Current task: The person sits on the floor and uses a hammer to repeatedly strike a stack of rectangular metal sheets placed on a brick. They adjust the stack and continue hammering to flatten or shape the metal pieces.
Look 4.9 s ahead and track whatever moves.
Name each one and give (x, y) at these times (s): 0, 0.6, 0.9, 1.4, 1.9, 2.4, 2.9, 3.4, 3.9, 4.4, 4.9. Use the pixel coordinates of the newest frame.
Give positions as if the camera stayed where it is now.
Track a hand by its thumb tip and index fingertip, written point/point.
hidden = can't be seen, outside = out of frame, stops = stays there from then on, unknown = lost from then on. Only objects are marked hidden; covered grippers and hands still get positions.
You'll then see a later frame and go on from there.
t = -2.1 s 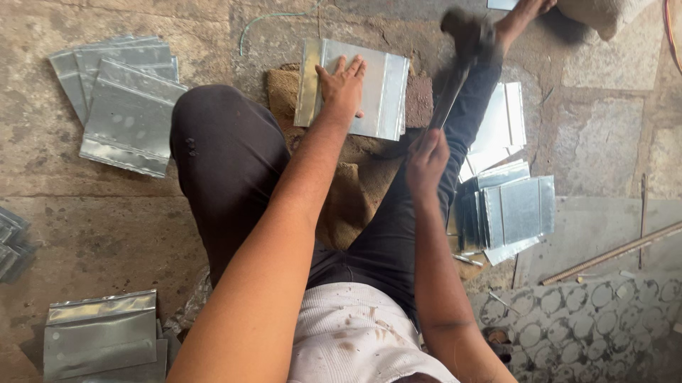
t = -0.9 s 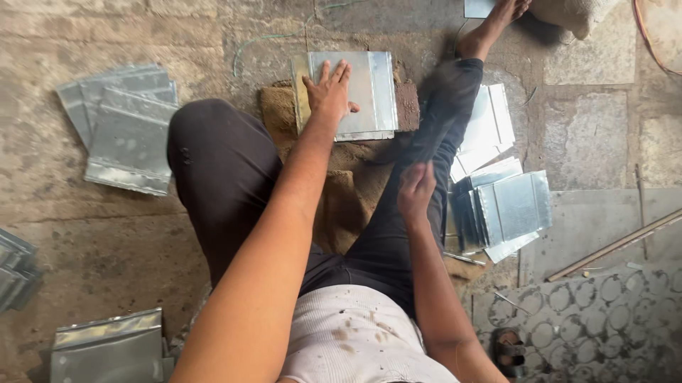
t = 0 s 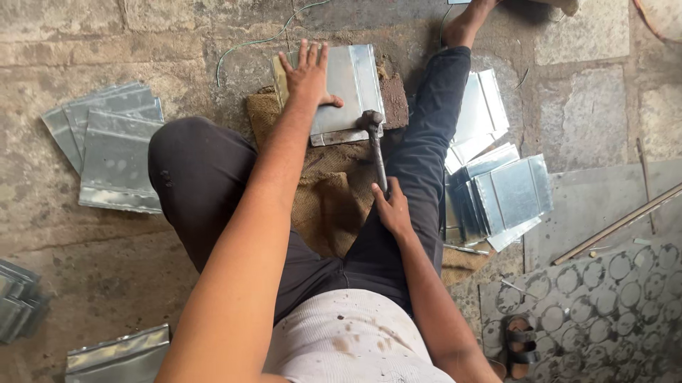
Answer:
ball-peen hammer: (376, 147) (384, 141) (383, 144) (378, 134) (467, 150) (353, 112) (333, 127) (365, 120) (368, 136) (369, 137) (380, 137)
ribbed rectangular metal sheet: (328, 90) (287, 87) (292, 96) (339, 117) (339, 133) (342, 137) (318, 132) (304, 127) (270, 106) (265, 102) (307, 105)
left hand: (341, 109)/(321, 43) (269, 76)/(230, 67) (270, 95)/(243, 90) (313, 124)/(284, 119) (319, 139)/(276, 125) (321, 138)/(278, 127) (300, 134)/(260, 128) (281, 130)/(268, 140) (261, 129)/(248, 131) (283, 128)/(261, 129) (330, 129)/(314, 121)
right hand: (374, 184)/(381, 184) (386, 177)/(379, 182) (384, 177)/(374, 179) (384, 172)/(377, 187) (420, 206)/(393, 192) (357, 156)/(354, 173) (348, 160)/(354, 171) (374, 157)/(368, 177) (365, 167)/(362, 186) (377, 162)/(363, 183) (380, 165)/(369, 185)

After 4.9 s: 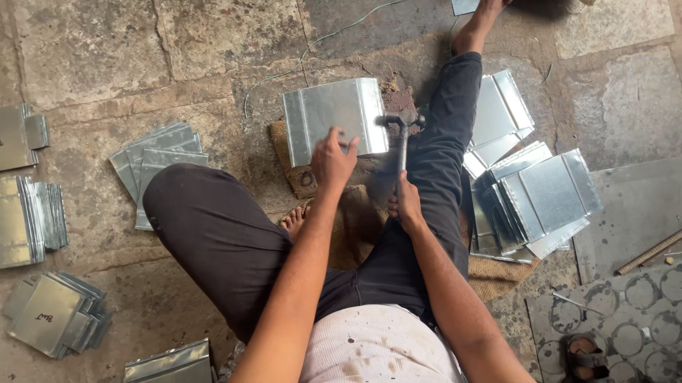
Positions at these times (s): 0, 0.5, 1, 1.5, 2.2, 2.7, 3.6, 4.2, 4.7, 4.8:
ball-peen hammer: (403, 144) (399, 150) (413, 131) (429, 107) (386, 120) (533, 167) (410, 106) (407, 127) (429, 152) (410, 139)
ribbed rectangular metal sheet: (335, 121) (342, 129) (345, 134) (349, 134) (350, 132) (350, 131) (350, 128) stops
left hand: (356, 140)/(342, 135) (351, 127)/(347, 109) (354, 128)/(346, 105) (357, 130)/(350, 108) (358, 125)/(350, 104) (358, 127)/(351, 105) (361, 123)/(354, 101) stops
right hand: (405, 170)/(396, 191) (391, 191)/(392, 197) (416, 174)/(406, 186) (422, 148)/(415, 158) (401, 153)/(399, 168) (465, 174)/(448, 150) (425, 161)/(421, 177) (423, 172)/(418, 188) (415, 188)/(418, 204) (424, 184)/(419, 195)

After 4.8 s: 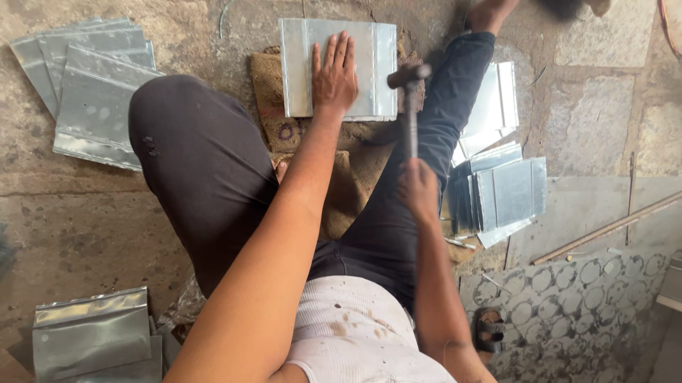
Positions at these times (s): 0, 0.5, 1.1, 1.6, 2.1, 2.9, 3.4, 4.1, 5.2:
ball-peen hammer: (410, 109) (518, 163) (593, 271) (625, 185) (442, 118) (401, 137) (501, 150) (404, 67) (416, 95)
ribbed rectangular metal sheet: (338, 68) (338, 68) (336, 70) (331, 67) (331, 62) (324, 60) (326, 60) (322, 68) (313, 51)
left hand: (350, 65)/(349, 36) (350, 66)/(348, 37) (350, 68)/(349, 40) (349, 65)/(347, 36) (347, 63)/(345, 32) (345, 56)/(344, 28) (345, 59)/(345, 32) (340, 73)/(343, 44) (341, 55)/(329, 22)
right hand: (413, 161)/(403, 170) (439, 181)/(447, 170) (518, 241)/(507, 206) (524, 225)/(495, 202) (430, 185)/(414, 197) (390, 183)/(391, 176) (453, 181)/(427, 179) (409, 111)/(400, 130) (402, 140)/(390, 150)

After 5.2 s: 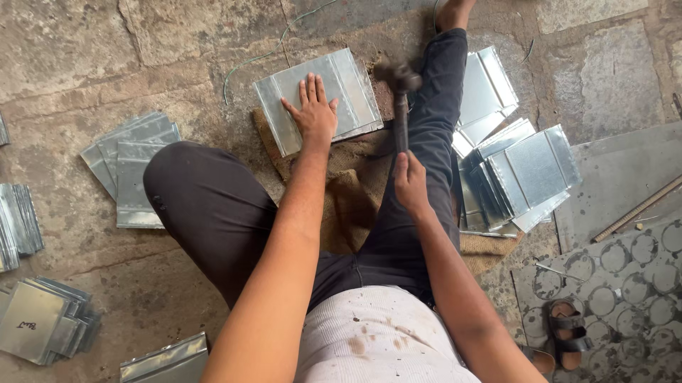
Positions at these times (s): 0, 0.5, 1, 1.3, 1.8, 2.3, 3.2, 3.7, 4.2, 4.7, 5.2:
ball-peen hammer: (401, 110) (396, 130) (398, 129) (381, 133) (375, 124) (375, 120) (361, 104) stops
ribbed rectangular metal sheet: (317, 101) (315, 97) (209, 39) (67, 109) (163, 236) (161, 171) (150, 193) (144, 190) (122, 188) (157, 147) (157, 147)
fanned stack of flattened metal sheets: (132, 165) (132, 165) (132, 165) (132, 165) (132, 165) (132, 165) (104, 192) (113, 188) (110, 191) (147, 149) (147, 149)
left hand: (334, 97)/(317, 75) (296, 110)/(255, 95) (186, 92)/(182, 95) (45, 199)/(40, 198) (150, 279)/(147, 280) (195, 240)/(195, 257) (165, 211)/(157, 238) (158, 217)/(168, 222) (177, 206)/(191, 217) (203, 226)/(201, 235) unknown
right hand: (401, 154)/(398, 166) (399, 159)/(400, 179) (387, 172)/(394, 175) (379, 175)/(393, 168) (379, 171)/(392, 151) (386, 157)/(393, 144) (441, 149)/(444, 144) (431, 156)/(437, 151) (418, 151)/(425, 144) (469, 149)/(485, 141) (457, 198)/(498, 187)

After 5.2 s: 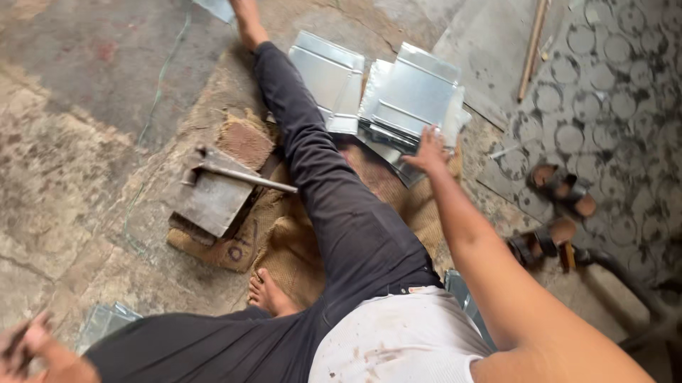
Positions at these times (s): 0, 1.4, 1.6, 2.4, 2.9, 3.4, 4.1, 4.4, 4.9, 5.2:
ball-peen hammer: (232, 173) (232, 173) (232, 173) (232, 173) (232, 173) (251, 148) (277, 133) (269, 159) (278, 153) (267, 159)
ribbed rectangular metal sheet: (419, 90) (278, 121) (233, 166) (227, 178) (226, 184) (219, 187) (230, 187) (227, 177) (229, 176) (234, 178)
right hand: (403, 157)/(429, 122) (278, 116)/(269, 106) (254, 242)/(234, 232) (419, 292)/(443, 303) (402, 329)/(430, 329) (272, 138)/(271, 110) (314, 182)/(322, 181) (306, 173)/(308, 173) (303, 182)/(310, 178) (297, 181)/(302, 178)

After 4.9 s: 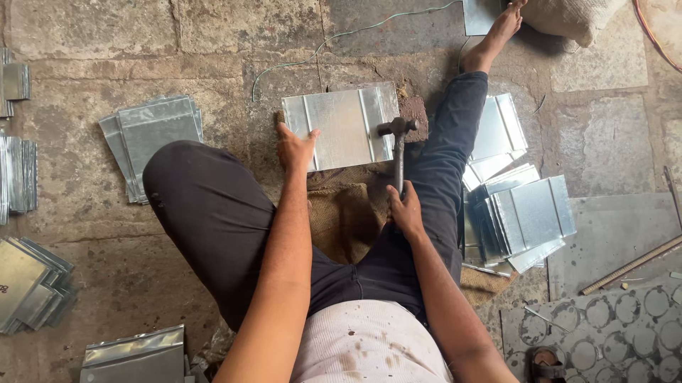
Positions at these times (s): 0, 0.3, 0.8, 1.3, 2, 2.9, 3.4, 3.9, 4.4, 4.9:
ball-peen hammer: (399, 152) (394, 148) (554, 114) (472, 99) (429, 128) (400, 141) (410, 153) (627, 268) (394, 160) (606, 310)
ribbed rectangular metal sheet: (339, 129) (342, 134) (337, 134) (336, 130) (330, 123) (327, 117) (331, 114) (344, 116) (348, 118) (348, 124)
left hand: (317, 132)/(281, 127) (323, 134)/(282, 123) (317, 133)/(282, 125) (314, 130)/(284, 125) (308, 127)/(280, 125) (306, 124)/(280, 126) (315, 125)/(280, 124) (326, 122)/(292, 113) (330, 120)/(294, 109) (327, 126)/(294, 117)
right hand: (389, 187)/(393, 190) (393, 183)/(394, 185) (475, 149)/(460, 140) (447, 153)/(432, 162) (419, 162)/(413, 171) (411, 172)/(409, 183) (413, 185)/(410, 201) (600, 259)/(592, 242) (410, 198)/(407, 207) (523, 246)/(509, 221)

